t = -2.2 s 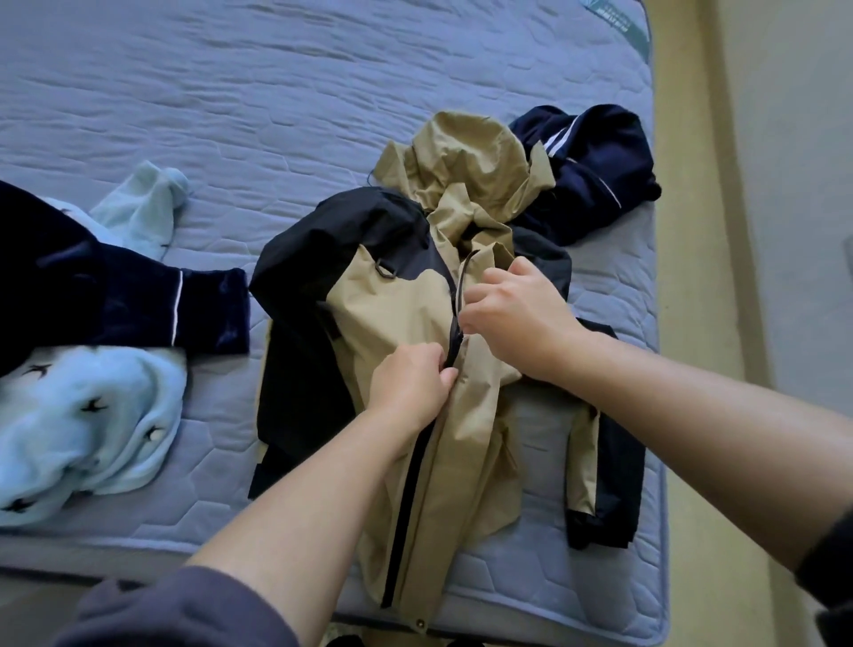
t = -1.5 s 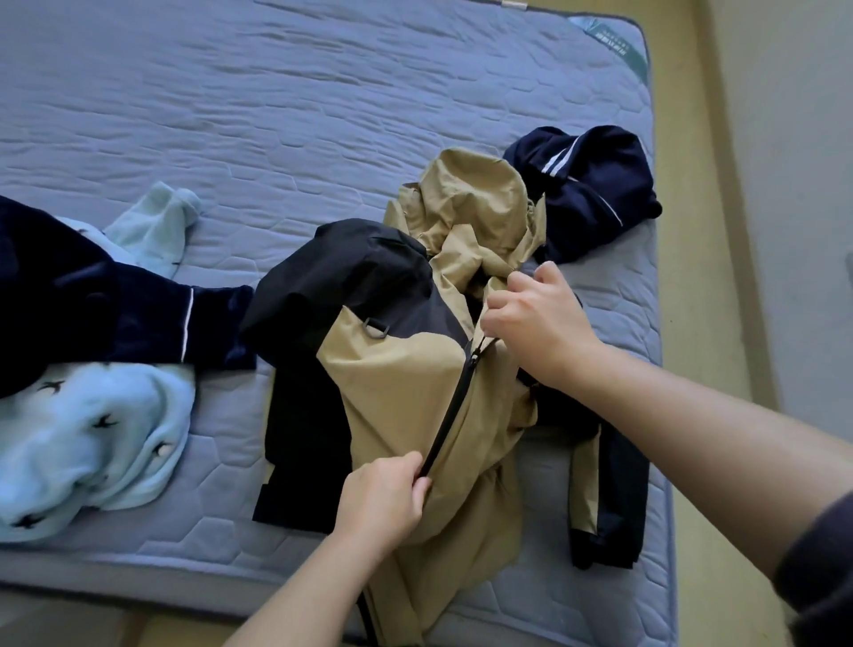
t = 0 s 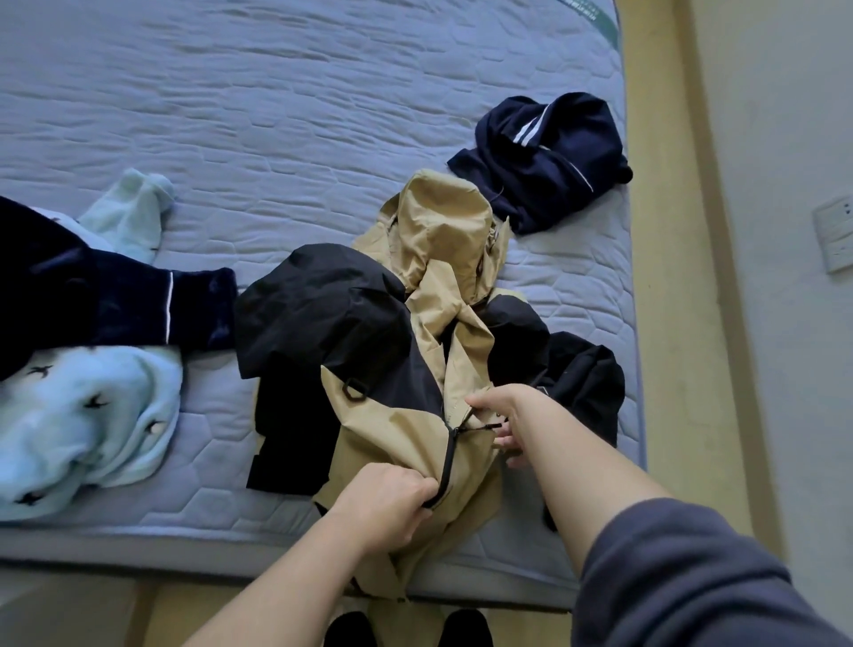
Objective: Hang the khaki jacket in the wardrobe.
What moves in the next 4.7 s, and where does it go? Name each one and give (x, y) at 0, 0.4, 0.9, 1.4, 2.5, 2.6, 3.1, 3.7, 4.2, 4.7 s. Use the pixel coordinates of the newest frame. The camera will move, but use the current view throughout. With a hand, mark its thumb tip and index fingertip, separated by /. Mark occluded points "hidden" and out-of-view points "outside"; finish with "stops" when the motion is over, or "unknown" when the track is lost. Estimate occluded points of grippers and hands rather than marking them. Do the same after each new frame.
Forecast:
khaki and black jacket: (420, 374) (421, 392) (490, 376) (469, 435) hidden hidden hidden hidden hidden hidden
left hand: (433, 502)/(422, 501) (407, 490)/(407, 490) (456, 385)/(419, 327) (380, 309)/(409, 294) unknown
right hand: (462, 403)/(480, 418) (470, 396)/(470, 392) (510, 428)/(503, 405) (552, 419)/(560, 411) unknown

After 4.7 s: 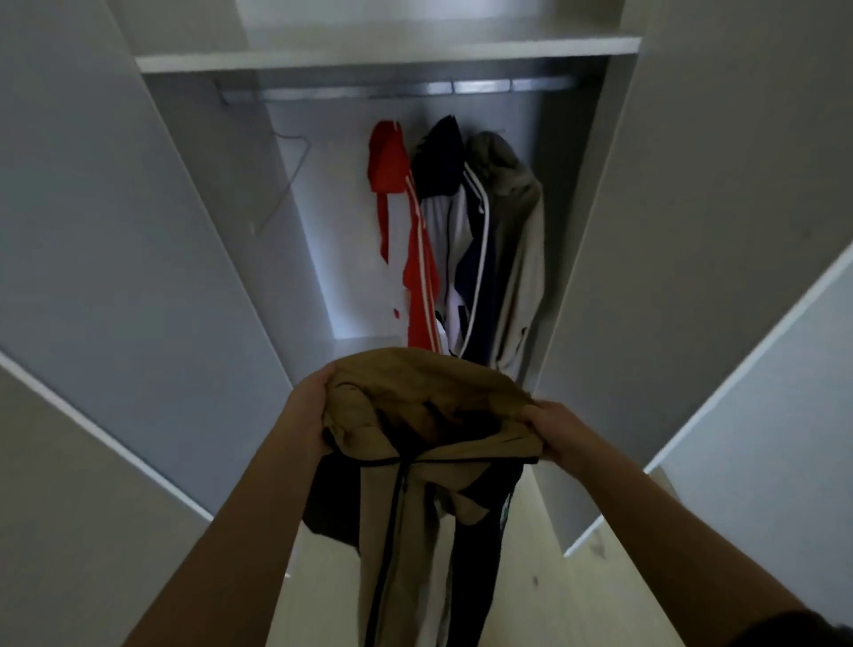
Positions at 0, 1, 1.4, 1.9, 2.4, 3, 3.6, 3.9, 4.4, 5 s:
khaki and black jacket: (420, 487) (294, 290) (285, 273) (278, 283) (285, 288) (283, 299) (289, 342) (313, 344) (321, 326) (285, 305)
pale pink wire hanger: (280, 180) (280, 180) (280, 180) (275, 175) (305, 183) (348, 167) (407, 242) (372, 172) (361, 173) (368, 281)
left hand: (338, 375)/(349, 383) (218, 223)/(234, 232) (211, 212)/(225, 223) (208, 229)/(225, 243) (222, 224)/(238, 229) (224, 229)/(240, 242) (262, 232)/(276, 245) (284, 223)/(295, 242) (282, 194)/(292, 211) (225, 146)/(229, 170)
right hand: (509, 416)/(506, 418) (280, 198)/(276, 203) (256, 187)/(254, 187) (242, 184)/(239, 181) (301, 156)/(293, 163) (341, 160)/(334, 159) (367, 189)/(376, 215) (391, 153)/(371, 171) (385, 183)/(373, 202) (382, 277)/(382, 301)

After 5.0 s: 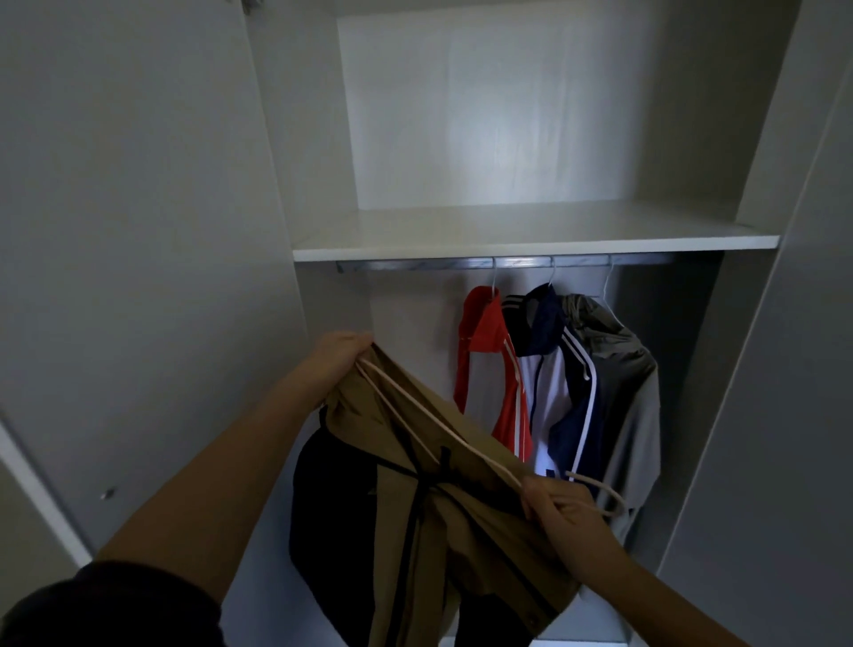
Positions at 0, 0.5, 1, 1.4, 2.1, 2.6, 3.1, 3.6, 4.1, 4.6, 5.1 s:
khaki and black jacket: (413, 514) (464, 542) (492, 545) (492, 489) (446, 391) (447, 368) (448, 389) (456, 402) (468, 407) (460, 412) (460, 403)
pale pink wire hanger: (493, 474) (500, 455) (495, 445) (487, 387) (441, 312) (440, 298) stops
left hand: (370, 334)/(372, 359) (437, 351)/(418, 379) (446, 404)/(441, 426) (425, 381)/(439, 388) (396, 342)/(394, 356) (394, 323)/(396, 336) (407, 338)/(404, 346) (414, 384)/(417, 385) (435, 401)/(437, 404) (422, 405)/(420, 413) (426, 399)/(425, 410)
right hand: (525, 482)/(535, 521) (486, 437)/(495, 473) (478, 423)/(486, 454) (478, 378)/(478, 399) (438, 302)/(440, 317) (436, 290)/(441, 301) (446, 343)/(445, 341) (452, 372)/(440, 374) (448, 377)/(445, 374) (429, 387)/(425, 387) (442, 363)/(442, 363)

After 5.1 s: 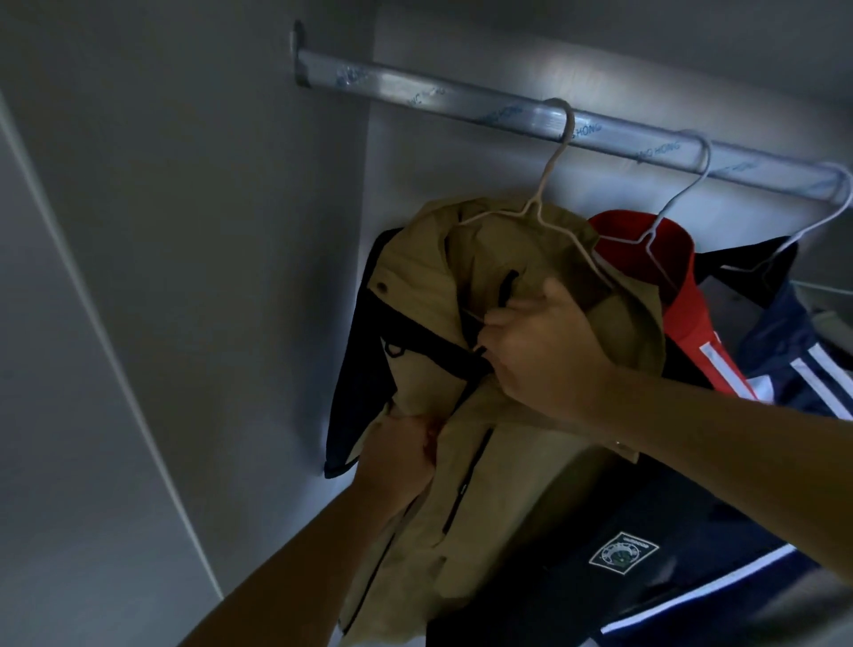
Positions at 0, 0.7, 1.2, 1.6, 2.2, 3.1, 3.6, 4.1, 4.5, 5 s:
khaki and black jacket: (507, 447) (508, 416) (504, 425) (491, 438) (469, 435) (421, 405) (417, 366) stops
pale pink wire hanger: (536, 216) (536, 216) (532, 208) (524, 216) (500, 206) (458, 200) stops
red and white track jacket: (693, 334) (693, 334) (693, 334) (693, 334) (693, 334) (693, 334) (623, 430) (600, 432) (617, 452) (776, 499)
navy and white track jacket: (786, 374) (786, 374) (786, 374) (786, 374) (786, 374) (811, 462) (784, 454) (844, 463) stops
gray hoodie: (851, 339) (851, 339) (851, 339) (851, 339) (851, 339) (851, 339) (851, 339) (833, 507) (847, 511) outside
left hand: (439, 422)/(431, 440) (432, 406)/(430, 429) (575, 286)/(548, 296) (570, 274)/(552, 260) (512, 239)/(512, 242) (491, 259)/(470, 217) (581, 375)/(573, 379) (555, 363)/(531, 366) (598, 374)/(559, 360) outside
right hand: (503, 367)/(507, 371) (516, 228)/(534, 245) (586, 373)/(579, 358) (561, 423)/(607, 460) (534, 462)/(567, 493) (742, 337)/(784, 298) (751, 381)/(737, 349) outside outside unknown

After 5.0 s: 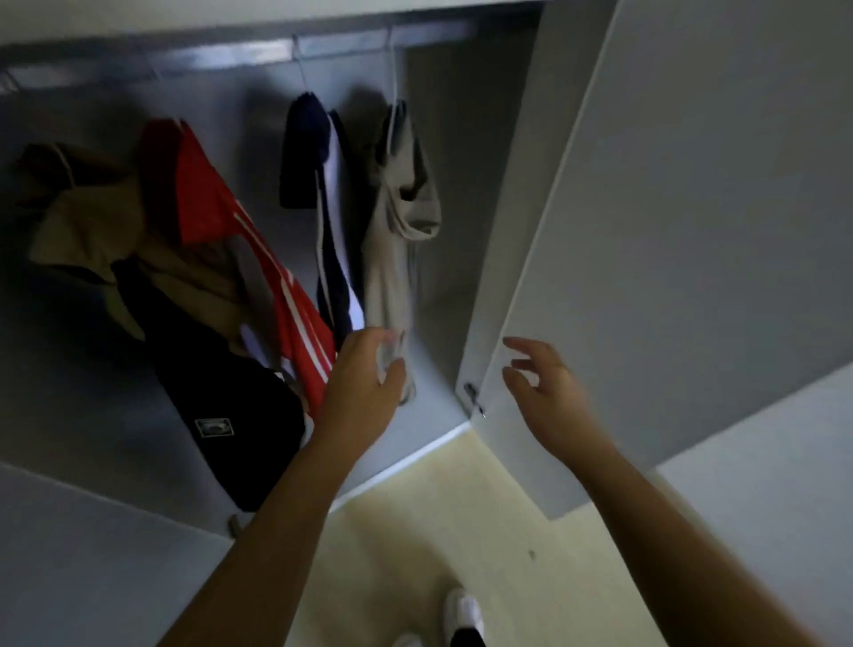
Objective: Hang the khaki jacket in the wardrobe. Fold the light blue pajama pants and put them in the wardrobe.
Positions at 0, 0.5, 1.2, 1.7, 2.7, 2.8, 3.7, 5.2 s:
left hand: (395, 359)/(394, 337) outside unknown
right hand: (506, 365)/(500, 339) outside unknown

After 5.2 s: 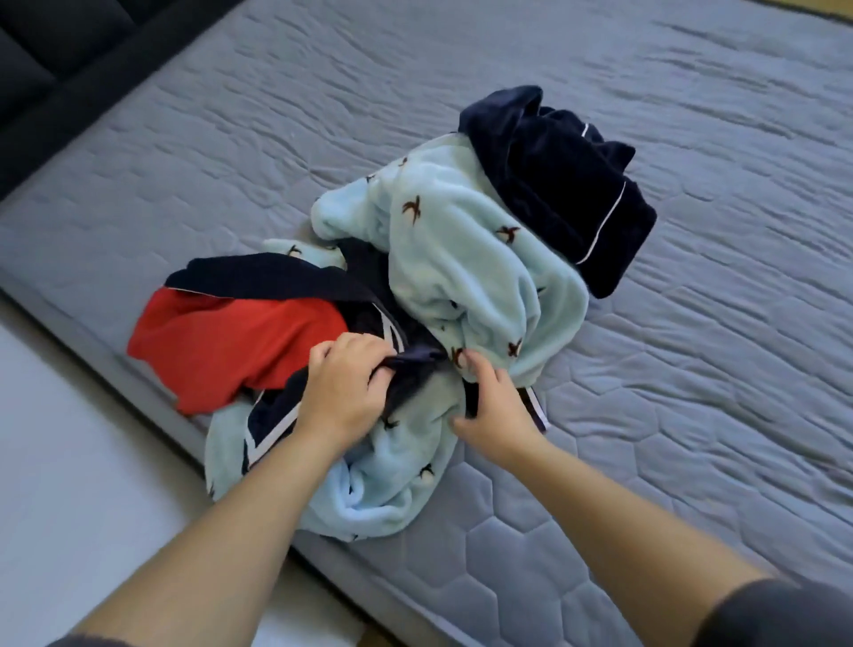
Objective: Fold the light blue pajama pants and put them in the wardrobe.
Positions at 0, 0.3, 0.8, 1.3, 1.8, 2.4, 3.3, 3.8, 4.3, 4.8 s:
light blue pajama top: (460, 253) (466, 272) stops
light blue pajama pants: (367, 474) (367, 474) (367, 474) (367, 474) (362, 465) (724, 630) outside outside outside outside
navy track pants with white stripes: (353, 320) (502, 368) (761, 397) (688, 410) (688, 410) (701, 425) outside stops
red garment: (227, 344) (227, 344) (227, 344) (227, 344) (227, 344) (227, 344) (513, 552) (479, 523) (477, 456) (477, 456)
left hand: (385, 363)/(395, 357) (581, 173)/(608, 191) outside/(850, 443) (568, 511)/(549, 493) (386, 472)/(409, 456) (647, 602)/(660, 601) outside/(762, 579) (534, 463)/(520, 453) (516, 546)/(540, 520) (697, 593)/(675, 569)
right hand: (451, 414)/(463, 346) (510, 281)/(515, 282) outside (766, 521)/(743, 468) (494, 496)/(496, 442) (797, 522)/(767, 485) outside outside/(815, 623) (787, 566)/(815, 543) outside

